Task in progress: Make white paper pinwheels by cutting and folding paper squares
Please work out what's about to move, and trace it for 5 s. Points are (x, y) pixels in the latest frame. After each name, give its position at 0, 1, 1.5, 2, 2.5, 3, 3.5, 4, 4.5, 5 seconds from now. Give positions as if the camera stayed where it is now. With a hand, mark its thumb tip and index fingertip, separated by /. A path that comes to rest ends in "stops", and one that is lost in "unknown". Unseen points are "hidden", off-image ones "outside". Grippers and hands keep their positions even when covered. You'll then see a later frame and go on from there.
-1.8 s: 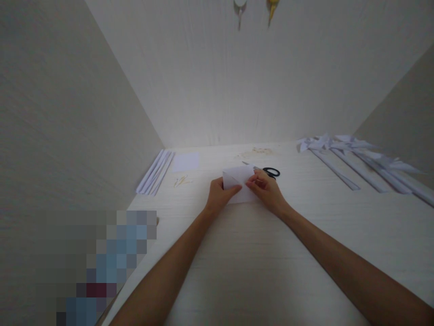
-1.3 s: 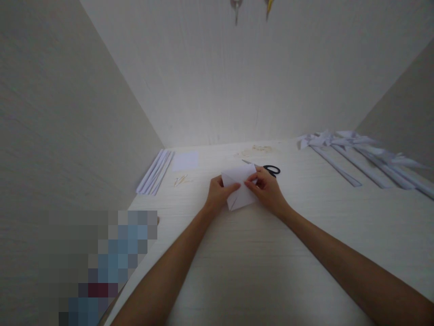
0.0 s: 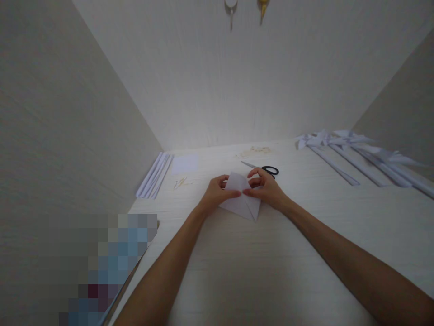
white paper square with diagonal cuts: (241, 194) (232, 183) (236, 185) (236, 184) (237, 185) (240, 186) (242, 187) (241, 187) (243, 188) (243, 193)
left hand: (243, 194)/(239, 183) (231, 180)/(225, 176) (236, 183)/(231, 178) (236, 182)/(230, 177) (237, 183)/(232, 178) (241, 185)/(236, 180) (242, 186)/(237, 181) (241, 186)/(236, 177) (242, 187)/(232, 171) (243, 196)/(236, 173)
right hand: (245, 193)/(250, 179) (246, 190)/(241, 190) (244, 186)/(243, 189) (248, 179)/(246, 186) (247, 181)/(251, 181) (244, 183)/(246, 184) (245, 183)/(246, 185) (244, 186)/(247, 177) (245, 186)/(254, 162) (246, 193)/(249, 164)

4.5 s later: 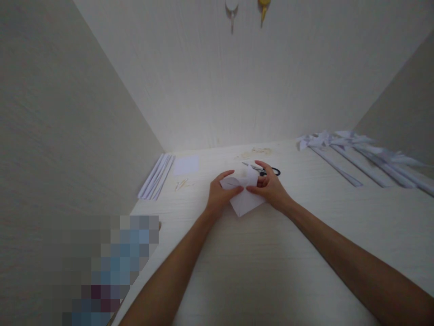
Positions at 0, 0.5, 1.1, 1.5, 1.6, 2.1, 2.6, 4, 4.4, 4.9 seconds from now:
white paper square with diagonal cuts: (244, 189) (245, 195) (235, 182) (231, 180) (233, 181) (240, 184) (242, 185) (242, 190) (243, 188) (244, 186)
left hand: (243, 188)/(234, 172) (244, 197)/(238, 174) (231, 180)/(218, 169) (228, 178)/(217, 169) (230, 180)/(219, 170) (241, 186)/(230, 173) (242, 186)/(231, 174) (243, 192)/(232, 171) (234, 180)/(239, 178) (237, 182)/(244, 186)
right hand: (247, 187)/(255, 163) (247, 194)/(251, 165) (252, 183)/(251, 170) (247, 193)/(241, 187) (247, 195)/(242, 189) (243, 190)/(243, 189) (245, 184)/(251, 187) (247, 191)/(250, 169) (248, 187)/(253, 169) (249, 185)/(261, 174)

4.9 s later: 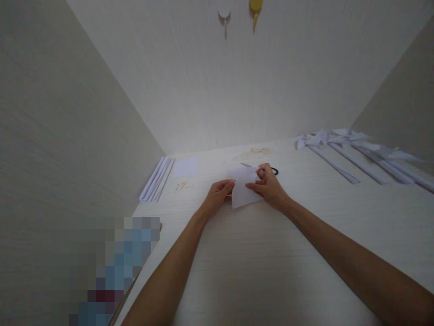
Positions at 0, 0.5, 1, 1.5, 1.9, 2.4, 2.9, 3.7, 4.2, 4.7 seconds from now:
white paper square with diagonal cuts: (243, 186) (238, 183) (245, 209) (242, 179) (244, 176) (231, 177) (238, 187) (241, 190) stops
left hand: (235, 182)/(242, 186) (229, 179)/(230, 181) (242, 197)/(241, 194) (233, 182)/(241, 172) (245, 187)/(242, 180) (230, 179)/(226, 177) (237, 188)/(233, 184) (240, 194)/(238, 189) stops
right hand: (247, 184)/(259, 173) (252, 175)/(255, 183) (245, 192)/(247, 188) (259, 170)/(260, 174) (262, 169)/(263, 170) (255, 174)/(255, 174) (251, 191)/(251, 188) (247, 189)/(250, 190) (246, 190)/(250, 191) (245, 188)/(249, 186)

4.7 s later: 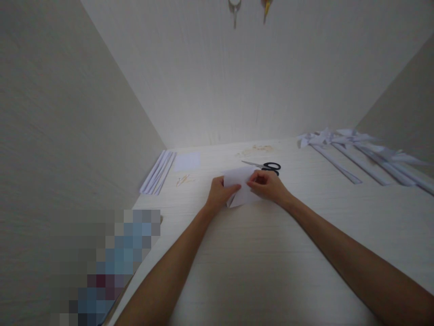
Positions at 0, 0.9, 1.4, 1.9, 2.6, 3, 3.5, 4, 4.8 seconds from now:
left hand: (241, 186)/(239, 184) (237, 177)/(239, 176) (241, 192)/(241, 191) (239, 184)/(236, 181) (236, 179)/(232, 177) (243, 182)/(240, 179) (244, 182)/(240, 179) (245, 183)/(241, 181) (242, 180)/(237, 173)
right hand: (247, 184)/(251, 183) (249, 183)/(255, 164) (247, 193)/(250, 173) (256, 171)/(259, 166) (249, 183)/(249, 183) (246, 179)/(247, 182) (247, 180)/(249, 183) (247, 183)/(249, 185) (247, 181)/(261, 172)

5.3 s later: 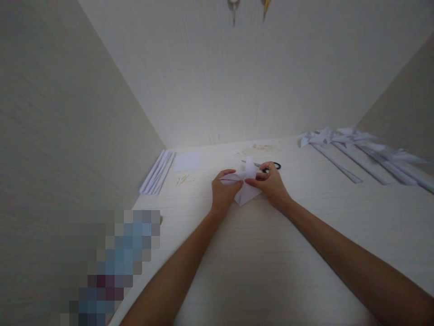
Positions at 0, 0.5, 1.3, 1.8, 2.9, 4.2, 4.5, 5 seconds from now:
white paper square with diagonal cuts: (244, 181) (244, 182) (245, 187) (245, 187) (233, 176) (242, 177) stops
left hand: (243, 182)/(235, 172) (243, 183)/(236, 173) (243, 188)/(238, 174) (244, 188)/(238, 176) (230, 174)/(221, 168) (242, 180)/(232, 173) (243, 179)/(233, 173) (243, 181)/(233, 168)
right hand: (247, 181)/(262, 170) (246, 181)/(261, 170) (247, 184)/(259, 170) (246, 186)/(258, 171) (247, 188)/(243, 184) (245, 177)/(251, 181) stops

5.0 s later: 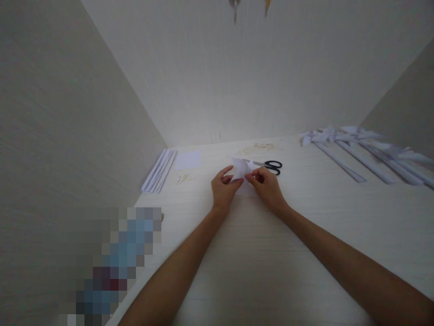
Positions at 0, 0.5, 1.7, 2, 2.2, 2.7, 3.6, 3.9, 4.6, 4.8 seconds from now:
left hand: (244, 179)/(234, 167) (245, 179)/(234, 166) (238, 176)/(223, 163) (240, 176)/(224, 163) (241, 178)/(225, 165) (242, 179)/(227, 164) (244, 181)/(233, 167) (245, 184)/(234, 167) stops
right hand: (247, 175)/(251, 179) (247, 176)/(251, 179) (245, 178)/(255, 164) (246, 179)/(254, 164) (247, 179)/(255, 164) (248, 180)/(256, 164) (246, 180)/(257, 165) stops

